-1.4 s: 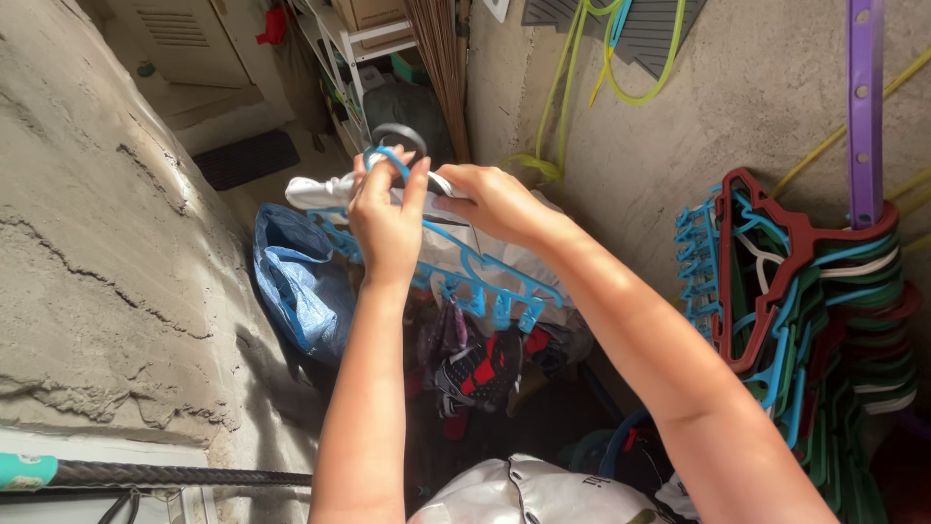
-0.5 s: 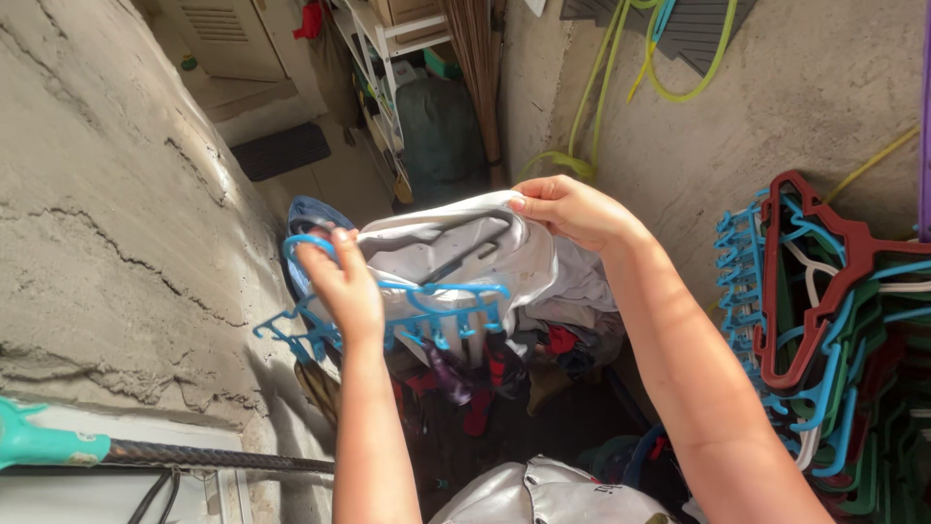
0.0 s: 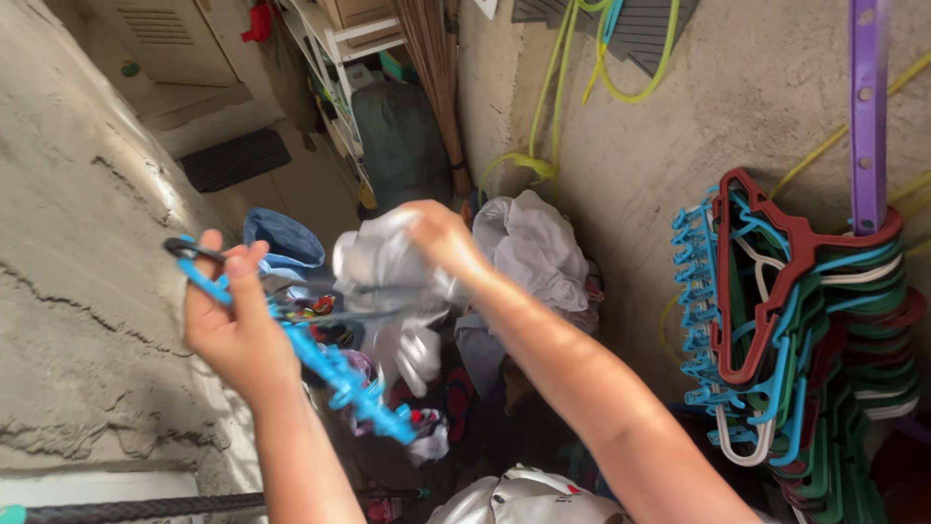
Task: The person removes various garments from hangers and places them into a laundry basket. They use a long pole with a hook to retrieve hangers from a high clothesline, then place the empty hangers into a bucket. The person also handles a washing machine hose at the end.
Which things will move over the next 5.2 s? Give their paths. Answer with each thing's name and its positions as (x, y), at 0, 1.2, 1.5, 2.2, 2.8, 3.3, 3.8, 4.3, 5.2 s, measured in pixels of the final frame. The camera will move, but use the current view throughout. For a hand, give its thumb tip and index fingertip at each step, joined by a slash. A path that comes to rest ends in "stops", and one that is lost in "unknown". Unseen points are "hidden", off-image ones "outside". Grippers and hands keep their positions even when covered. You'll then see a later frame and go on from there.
white garment: (390, 284) (525, 244) (525, 244) (525, 244) (525, 244) (525, 244) (525, 244) hidden hidden
black plastic hanger: (305, 295) (380, 221) (382, 230) (357, 248) (373, 212) (369, 196) (336, 204) (374, 180) (407, 156)
blue clip hanger: (320, 361) (379, 278) (382, 284) (344, 309) (373, 276) (383, 266) (355, 276) (378, 268) (418, 248)
black and red patterned garment: hidden (485, 343) (499, 354) (563, 151) (504, 264) (504, 264) (504, 264) hidden hidden
purple floral garment: hidden (422, 332) (415, 357) (399, 347) (399, 349) (432, 348) (463, 311) (521, 247) (521, 247)
multicolored cartoon print garment: hidden (377, 335) (377, 348) (357, 393) (377, 366) (386, 347) (357, 364) (365, 368) (440, 376)
brown garment: hidden hidden hidden (284, 401) hidden hidden hidden hidden (387, 354)
left hand: (236, 260)/(218, 240) (312, 226)/(244, 215) (310, 243)/(234, 221) (298, 274)/(211, 256) (323, 238)/(236, 219) (317, 234)/(222, 218) (285, 259)/(185, 248) (319, 222)/(246, 195) (338, 211)/(273, 179)
right hand: (406, 226)/(400, 213) (484, 282)/(472, 270) (487, 278)/(480, 275) (670, 89)/(670, 77) (442, 315)/(434, 289) (417, 290)/(420, 283) (507, 207)/(499, 188) (465, 276)/(460, 274) (394, 316)/(390, 304)

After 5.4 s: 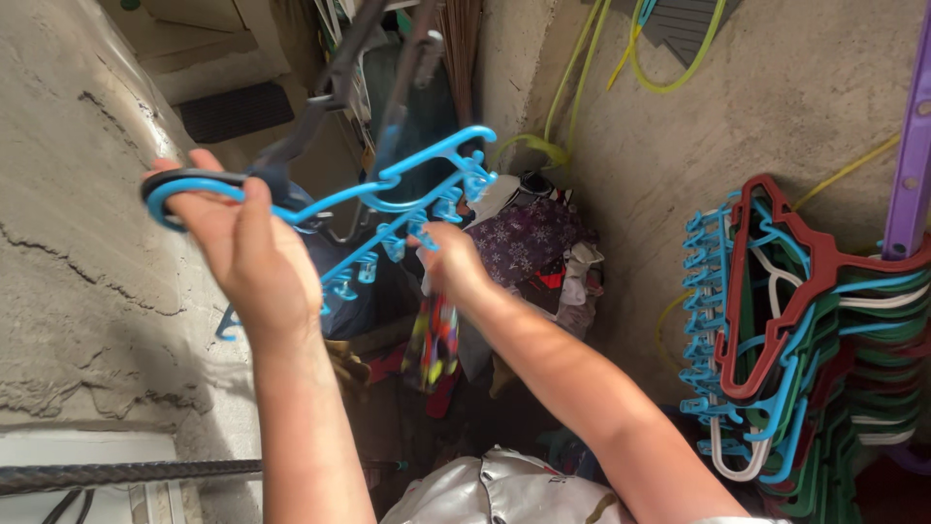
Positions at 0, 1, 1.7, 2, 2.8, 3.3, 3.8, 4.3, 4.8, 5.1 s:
black plastic hanger: (349, 116) (397, 87) (391, 75) (384, 58) (540, 221) (898, 308) (911, 378) (911, 378) hidden hidden
blue clip hanger: (364, 221) (428, 197) (441, 181) (416, 176) (437, 246) (593, 282) (683, 320) (822, 362) (848, 389) (922, 474)
multicolored cartoon print garment: (433, 338) (548, 224) stops
brown garment: (346, 367) (392, 328) (411, 362) (440, 349) (509, 305) (550, 279) stops
left hand: (253, 189)/(164, 162) (324, 133)/(298, 116) (320, 110)/(295, 110) (297, 111)/(274, 107) (480, 198)/(445, 143) (600, 205)/(612, 185) (747, 203)/(763, 199) (877, 266)/(880, 252) (857, 378)/(881, 359) outside
right hand: (419, 232)/(421, 230) (416, 296)/(406, 272) (379, 302)/(374, 292) (402, 287)/(390, 255) (631, 225)/(615, 216) outside (743, 406)/(736, 389) (845, 412)/(811, 382) (797, 416)/(807, 394) outside

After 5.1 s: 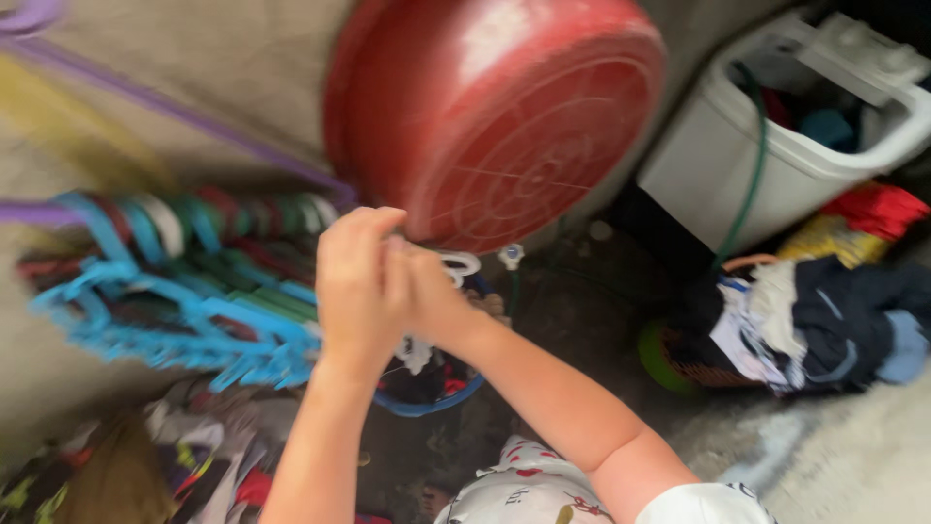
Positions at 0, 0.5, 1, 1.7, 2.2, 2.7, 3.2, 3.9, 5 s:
green hose: (756, 167) (756, 167) (756, 167) (756, 167) (756, 167) (756, 167) (756, 167) (743, 160) (690, 189)
white and blue tap handle: (511, 256) (511, 256) (495, 269) (518, 261) (515, 263) (496, 272) stops
left hand: (393, 246)/(394, 221) (530, 284)/(522, 279) (505, 269)/(476, 268) (504, 292)/(482, 282) (497, 308)/(482, 299) (587, 271)/(583, 256) (682, 214)/(680, 210) (644, 217)/(639, 212) (596, 251)/(590, 243)
right hand: (372, 281)/(371, 269) (591, 249)/(576, 246) (609, 233)/(597, 232) (522, 281)/(516, 257) (501, 275)/(514, 271) (637, 268)/(640, 265) (734, 225)/(723, 224) (676, 227)/(678, 236) (640, 258)/(646, 242)

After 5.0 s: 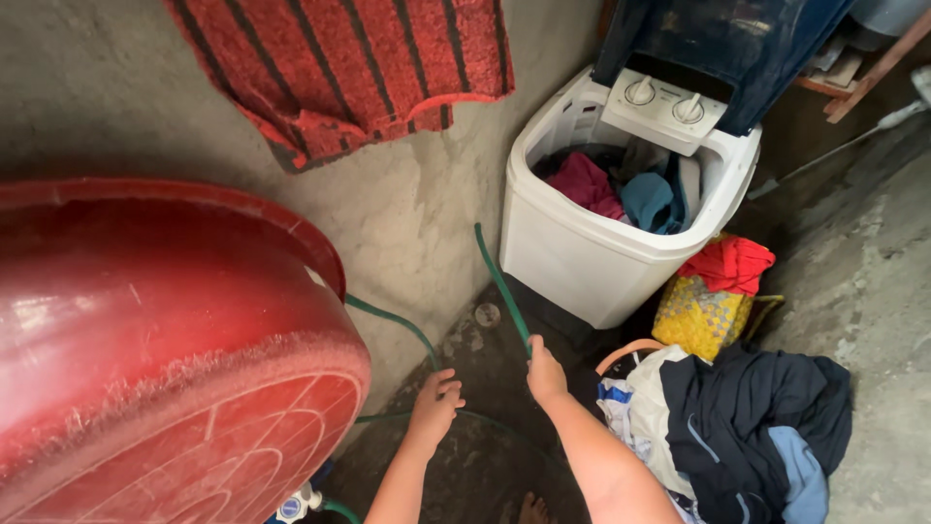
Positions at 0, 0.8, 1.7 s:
left hand: (454, 388)/(451, 372) (480, 379)/(478, 366) (487, 350)/(487, 342)
right hand: (529, 363)/(530, 342) (506, 331)/(502, 327) (509, 343)/(507, 309)

